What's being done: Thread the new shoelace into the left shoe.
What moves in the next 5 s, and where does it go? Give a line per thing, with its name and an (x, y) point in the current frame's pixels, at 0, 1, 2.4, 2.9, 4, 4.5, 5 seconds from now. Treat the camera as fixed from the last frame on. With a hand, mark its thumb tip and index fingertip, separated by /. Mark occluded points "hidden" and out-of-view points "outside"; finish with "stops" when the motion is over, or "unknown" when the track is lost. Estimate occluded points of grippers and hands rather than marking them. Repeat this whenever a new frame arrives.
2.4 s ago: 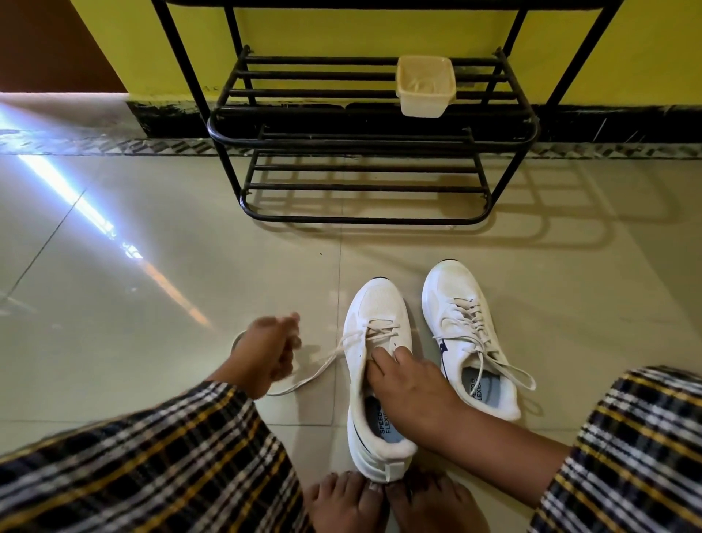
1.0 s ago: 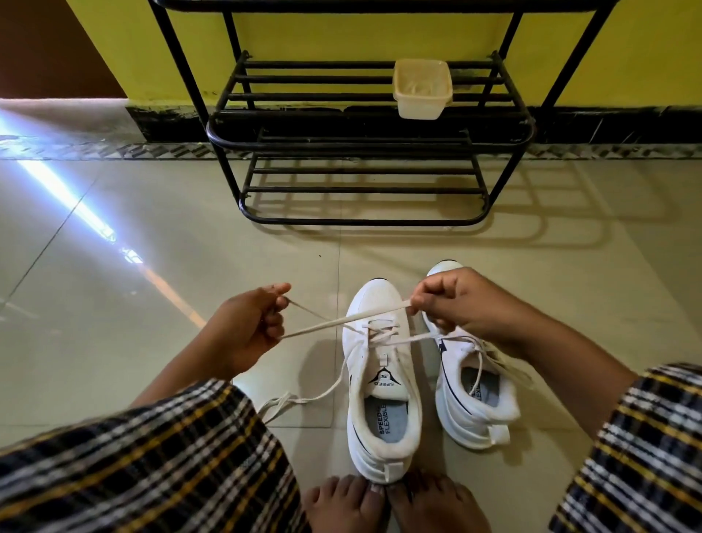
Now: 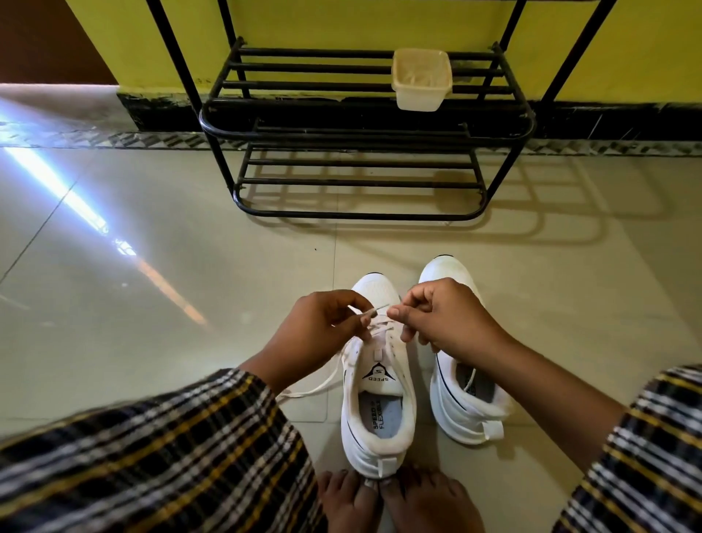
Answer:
white shoelace: (375, 322) (379, 335) (383, 336) (367, 334) (389, 329) (381, 330) (397, 323)
left hand: (373, 312)/(376, 318) (384, 337)/(388, 342) (378, 339)/(388, 332) (397, 378)/(323, 326) (379, 372)/(353, 322) stops
right hand: (385, 307)/(397, 321) (402, 357)/(423, 366) (386, 356)/(394, 361) (392, 329)/(390, 332) (416, 278)/(411, 291) (393, 341)/(389, 330) (436, 248)/(435, 264)

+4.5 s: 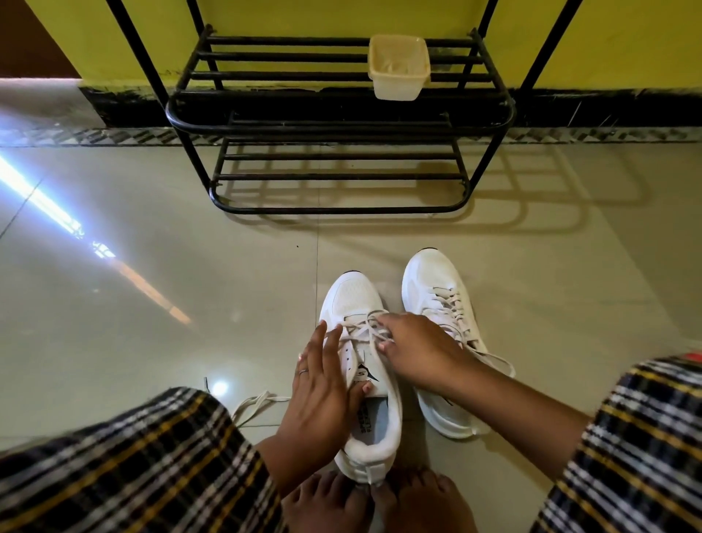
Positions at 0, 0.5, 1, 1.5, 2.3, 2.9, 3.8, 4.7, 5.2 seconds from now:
white shoelace: (365, 327) (380, 322) (376, 327) (356, 332) (350, 337) (347, 343) (349, 331) (363, 335) (347, 341)
left hand: (367, 373)/(337, 320) (368, 376)/(336, 320) (361, 354)/(349, 332) (344, 347)/(341, 341) (329, 355)/(343, 351) (331, 356)/(344, 354) (334, 341)/(336, 347) (338, 342)/(340, 348) (302, 286)/(309, 293)
right hand: (378, 339)/(374, 327) (417, 243)/(416, 260) (391, 267)/(385, 278) (372, 324)/(359, 321) (358, 342)/(348, 341) (346, 338)/(346, 340) (354, 354)/(349, 344) (348, 403)/(345, 401) (352, 410)/(350, 410)

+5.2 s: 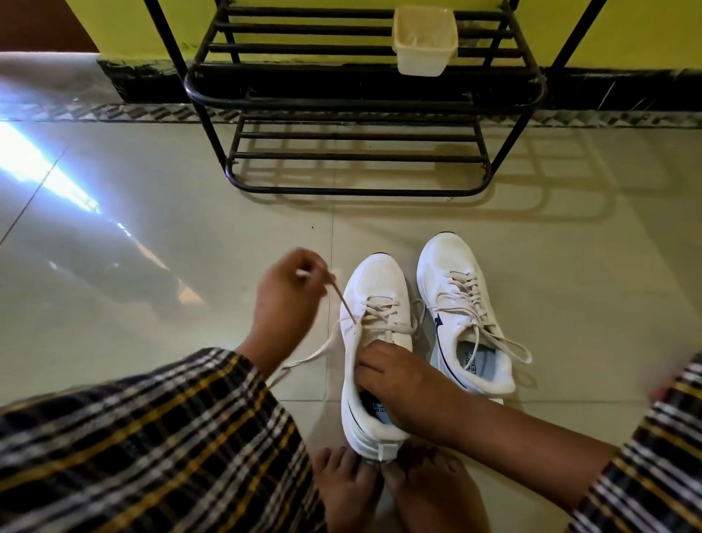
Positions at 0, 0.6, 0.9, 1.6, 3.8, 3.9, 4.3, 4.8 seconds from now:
white sneaker: (377, 352) (376, 349) (377, 349) (375, 351) (383, 365) stops
white shoelace: (363, 320) (368, 316) (373, 314) (373, 315) (349, 324) (349, 319) (358, 297) (364, 307)
left hand: (319, 264)/(326, 271) (339, 297)/(349, 313) (338, 289)/(348, 312) (332, 308)/(346, 323) unknown
right hand: (366, 388)/(363, 388) (367, 391)/(359, 386) (367, 385)/(360, 385) (366, 386)/(361, 385) (337, 366)/(326, 336) (338, 379)/(319, 334) (399, 289)/(397, 301) (434, 277)/(415, 273)

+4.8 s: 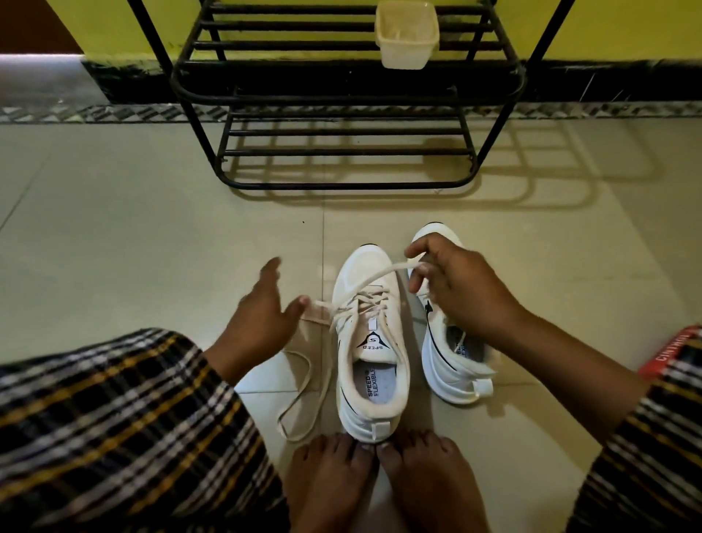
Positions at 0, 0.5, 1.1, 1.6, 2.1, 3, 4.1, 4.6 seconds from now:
white shoelace: (354, 295) (369, 298) (363, 299) (372, 298) (377, 300) (371, 300) stops
left hand: (305, 294)/(279, 258) (379, 303)/(385, 276) (344, 295)/(348, 306) (359, 292)/(371, 293) (373, 296)/(380, 297) (373, 310)/(371, 314) (369, 313)/(369, 316) (371, 319)/(375, 323)
right hand: (421, 263)/(403, 260) (374, 290)/(378, 290) (373, 291)/(387, 297) (374, 322)/(390, 318) (390, 319)/(394, 321) (381, 327)/(388, 327) (383, 328)/(390, 333) (381, 331)/(388, 335)

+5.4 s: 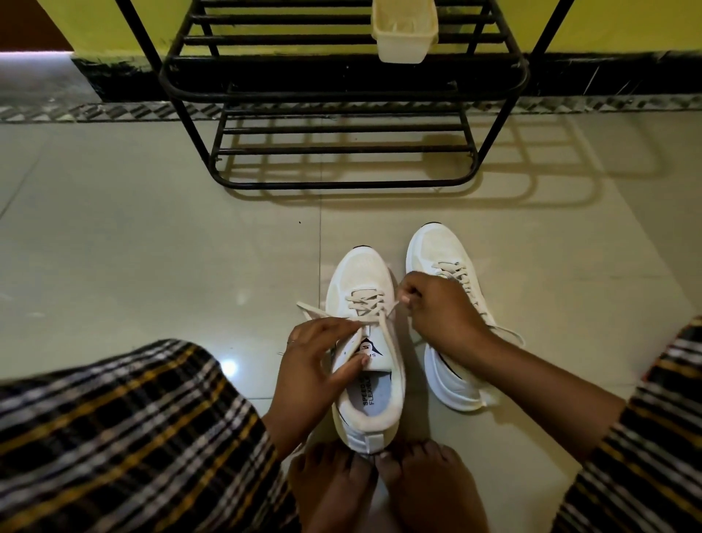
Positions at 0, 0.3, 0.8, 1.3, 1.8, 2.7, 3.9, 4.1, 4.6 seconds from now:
white shoelace: (367, 313) (382, 311) (370, 311) (372, 306) (372, 307) (365, 313) (350, 311) stops
left hand: (368, 353)/(364, 320) (369, 355)/(365, 323) (366, 354)/(365, 322) (362, 352)/(361, 321) (347, 354)/(351, 321) (349, 324)/(346, 329) (342, 334)/(351, 337) (341, 336)/(350, 332) (343, 346)/(351, 325)
right hand: (410, 297)/(402, 304) (462, 195)/(458, 199) (395, 301)/(397, 313) (379, 289)/(367, 261) (391, 286)/(406, 306) (410, 286)/(370, 257) (347, 328)/(348, 331) (347, 327)/(346, 332) (345, 332)/(342, 333)

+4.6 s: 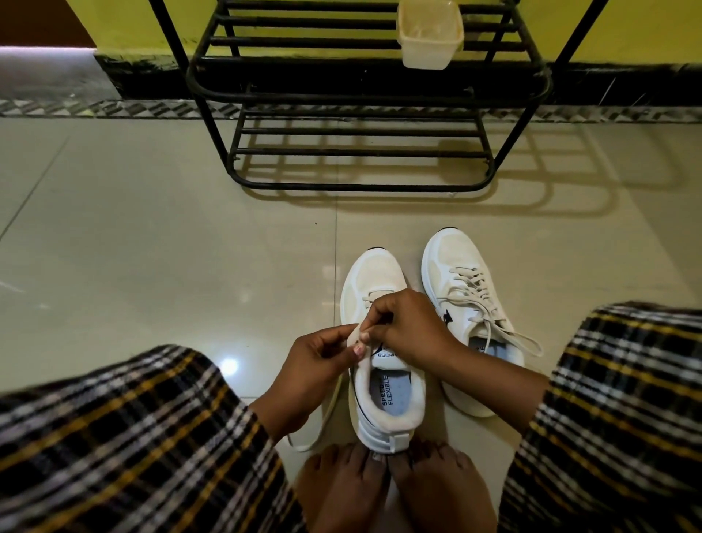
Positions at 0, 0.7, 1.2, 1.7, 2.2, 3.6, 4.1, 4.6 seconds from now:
white shoelace: (370, 309) (366, 318) (366, 312) (365, 313) (377, 309) hidden (347, 316) (340, 318)
left hand: (362, 347)/(370, 327) (357, 332)/(368, 343) (355, 327)/(359, 332) (290, 239)/(298, 246) (360, 312)/(355, 326) unknown
right hand: (364, 334)/(361, 334) (366, 341)/(365, 333) (392, 338)/(373, 326) (358, 429)/(370, 394) (360, 419)/(364, 384) (359, 410)/(365, 387) (361, 412)/(368, 386) (349, 388)/(378, 379)

